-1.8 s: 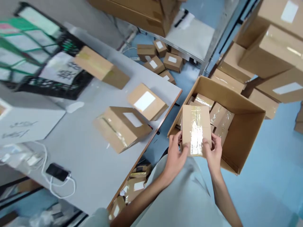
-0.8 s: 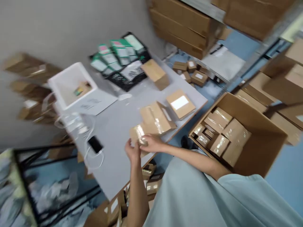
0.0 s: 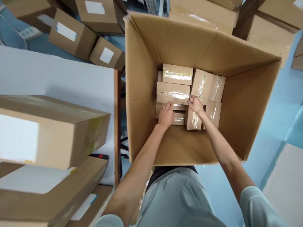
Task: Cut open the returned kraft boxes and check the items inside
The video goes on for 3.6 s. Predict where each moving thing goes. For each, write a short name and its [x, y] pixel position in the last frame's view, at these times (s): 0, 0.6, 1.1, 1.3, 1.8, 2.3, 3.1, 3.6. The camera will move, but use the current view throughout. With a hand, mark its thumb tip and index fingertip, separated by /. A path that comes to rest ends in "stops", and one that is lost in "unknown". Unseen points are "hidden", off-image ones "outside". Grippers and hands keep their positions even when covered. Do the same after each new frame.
large taped kraft box: [173, 93] [170, 97] [170, 106] [174, 117] hidden outside outside outside
small labelled kraft box: [50, 129] [50, 129] [50, 129] [50, 129] [50, 129] [50, 129] [33, 139] [65, 130]
right hand: [188, 101]/[189, 97] [181, 96]/[182, 91] [178, 113]/[180, 107] [188, 138]/[191, 121] unknown

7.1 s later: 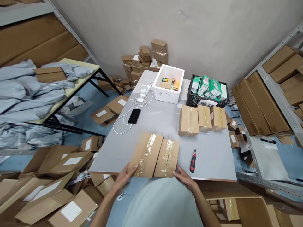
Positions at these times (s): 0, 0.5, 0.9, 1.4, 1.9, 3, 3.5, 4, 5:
small taped kraft box: [167, 158] [169, 133] [175, 118] stops
large taped kraft box: [146, 154] [150, 132] [154, 123] [158, 113] stops
oblong labelled kraft box: [218, 118] [218, 118] [218, 118] [218, 118] [219, 118] [200, 171] [159, 155] [161, 156] [165, 156]
right hand: [174, 172]/[172, 164] [168, 147]/[173, 139] [174, 139]/[180, 136] [203, 145]/[207, 144] [212, 124]/[221, 123] [202, 185]/[214, 177] [169, 172]/[170, 153] [166, 171]/[179, 156] [176, 162]/[178, 159]

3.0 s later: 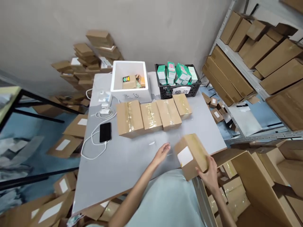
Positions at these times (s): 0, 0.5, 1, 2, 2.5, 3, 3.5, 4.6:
oblong labelled kraft box: [192, 156] [148, 160] [152, 159] [156, 158] [156, 156] [158, 161] [159, 161] [158, 158]
left hand: [172, 146]/[171, 144] [129, 164]/[135, 160] [142, 174]/[138, 159] [148, 168]/[142, 161] [148, 173]/[145, 168] [143, 167]/[142, 164] [148, 177]/[145, 167] [145, 168]/[143, 166]
right hand: [197, 167]/[206, 155] [165, 169]/[159, 152] [163, 169]/[170, 150] [169, 157]/[171, 153] [171, 164]/[171, 158] [171, 155]/[174, 155] [176, 165]/[173, 157] [171, 155]/[175, 157]

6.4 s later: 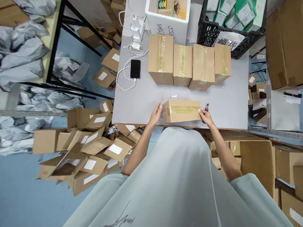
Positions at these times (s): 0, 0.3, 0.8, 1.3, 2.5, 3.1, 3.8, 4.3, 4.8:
oblong labelled kraft box: [182, 111] [187, 112] [187, 110] [176, 103] [167, 107] [172, 106] [147, 106] [158, 107] [173, 107]
left hand: [162, 106]/[162, 104] [173, 107]/[172, 106] [177, 116]/[173, 115] [166, 104]/[165, 101] [154, 111]/[153, 110] [155, 106]/[160, 108] [138, 107]/[140, 106] [144, 107]/[146, 109] [159, 108]/[160, 107]

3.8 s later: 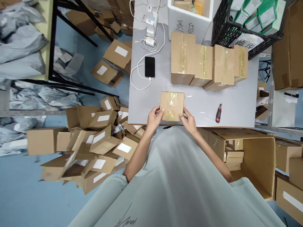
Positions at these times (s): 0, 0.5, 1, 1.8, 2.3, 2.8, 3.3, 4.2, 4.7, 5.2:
oblong labelled kraft box: [172, 107] [179, 107] [191, 106] [182, 109] [185, 107] [190, 107] [186, 107] [194, 109] [190, 107] [189, 108]
left hand: [164, 108]/[163, 107] [164, 107]/[165, 109] [179, 108]/[177, 107] [170, 109]/[169, 106] [170, 106]/[168, 105] [182, 111]/[179, 107] [176, 110]/[175, 104] [181, 96]/[181, 101] [176, 107]/[174, 108] [170, 71]/[163, 69]
right hand: [180, 113]/[182, 104] [191, 112]/[188, 107] unknown

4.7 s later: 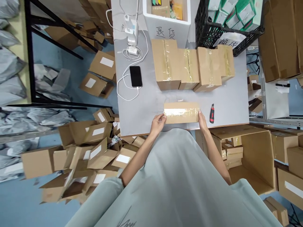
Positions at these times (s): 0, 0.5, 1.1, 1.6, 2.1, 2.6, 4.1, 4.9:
small taped kraft box: [188, 68] [188, 68] [197, 65] [212, 61] [212, 59] stops
large taped kraft box: [166, 63] [166, 63] [175, 61] [192, 55] stops
medium taped kraft box: [209, 68] [209, 68] [217, 65] [232, 62] [230, 60] stops
small labelled kraft box: [226, 62] [226, 62] [235, 60] [249, 61] [246, 57] stops
red and black utility knife: [212, 113] [212, 113] [212, 113] [212, 113] [212, 112] [209, 107] [173, 119] [172, 119]
left hand: [166, 115]/[166, 115] [155, 79]/[149, 78] [172, 71]/[164, 65] [190, 65]/[184, 59] [175, 111]/[166, 100] [176, 125]/[166, 105] unknown
right hand: [199, 110]/[195, 106] [200, 92]/[214, 87] [205, 81]/[217, 83] [218, 79]/[232, 79] [209, 118]/[214, 113] [207, 109]/[209, 109] [182, 120]/[171, 114] [183, 121]/[171, 114]

